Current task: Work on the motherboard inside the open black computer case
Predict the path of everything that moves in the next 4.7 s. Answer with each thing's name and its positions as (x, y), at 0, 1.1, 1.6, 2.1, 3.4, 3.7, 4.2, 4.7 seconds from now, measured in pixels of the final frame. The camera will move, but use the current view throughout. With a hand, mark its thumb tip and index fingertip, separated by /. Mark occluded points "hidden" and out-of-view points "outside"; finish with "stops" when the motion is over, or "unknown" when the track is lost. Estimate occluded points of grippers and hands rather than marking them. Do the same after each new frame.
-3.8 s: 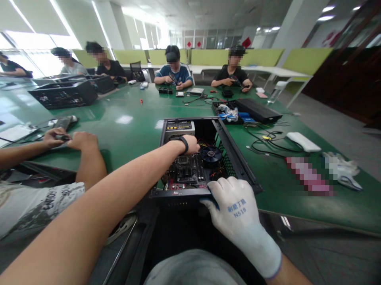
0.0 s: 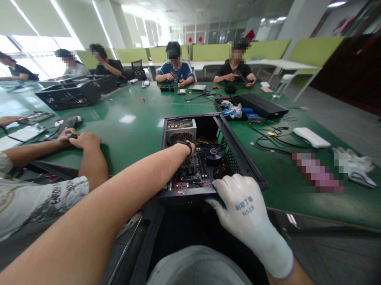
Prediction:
open black computer case: (205, 160) (205, 159) (205, 160) (205, 160) (198, 118) (201, 136) (207, 162) (207, 163)
right hand: (211, 197)/(216, 188) (211, 196)/(216, 188) (211, 196)/(216, 188) (210, 195)/(217, 188) (197, 129)/(202, 123) (203, 155)/(209, 147) (214, 201)/(217, 192) (214, 202)/(218, 193)

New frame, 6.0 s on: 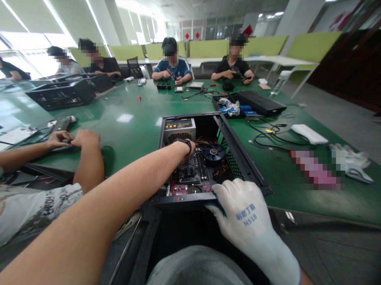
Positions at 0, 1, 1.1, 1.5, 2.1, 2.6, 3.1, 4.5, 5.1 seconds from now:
open black computer case: (205, 161) (205, 161) (205, 160) (205, 160) (205, 160) (205, 160) (204, 160) (202, 162) (199, 126)
left hand: (186, 167)/(188, 154) (189, 166)/(188, 154) (190, 166)/(188, 155) (187, 167)/(187, 157) (189, 167)/(188, 157) (188, 168)/(187, 156) (187, 165)/(188, 154) (207, 147)/(197, 148) (195, 110)/(193, 117)
right hand: (212, 203)/(216, 193) (212, 202)/(215, 192) (212, 202)/(215, 192) (213, 201)/(215, 192) (213, 201)/(215, 191) (212, 202)/(215, 192) (212, 202)/(215, 193) (205, 202)/(217, 195) (198, 135)/(208, 129)

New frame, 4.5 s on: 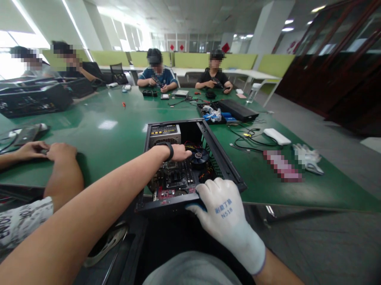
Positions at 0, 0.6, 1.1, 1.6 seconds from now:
open black computer case: (186, 165) (184, 132) (180, 118) (184, 135)
left hand: (192, 151)/(183, 152) (177, 118)/(177, 124) (165, 120)/(165, 127) (175, 126)/(172, 123)
right hand: (190, 205)/(201, 196) (183, 140)/(192, 134) (183, 125)/(186, 119) (185, 150)/(192, 143)

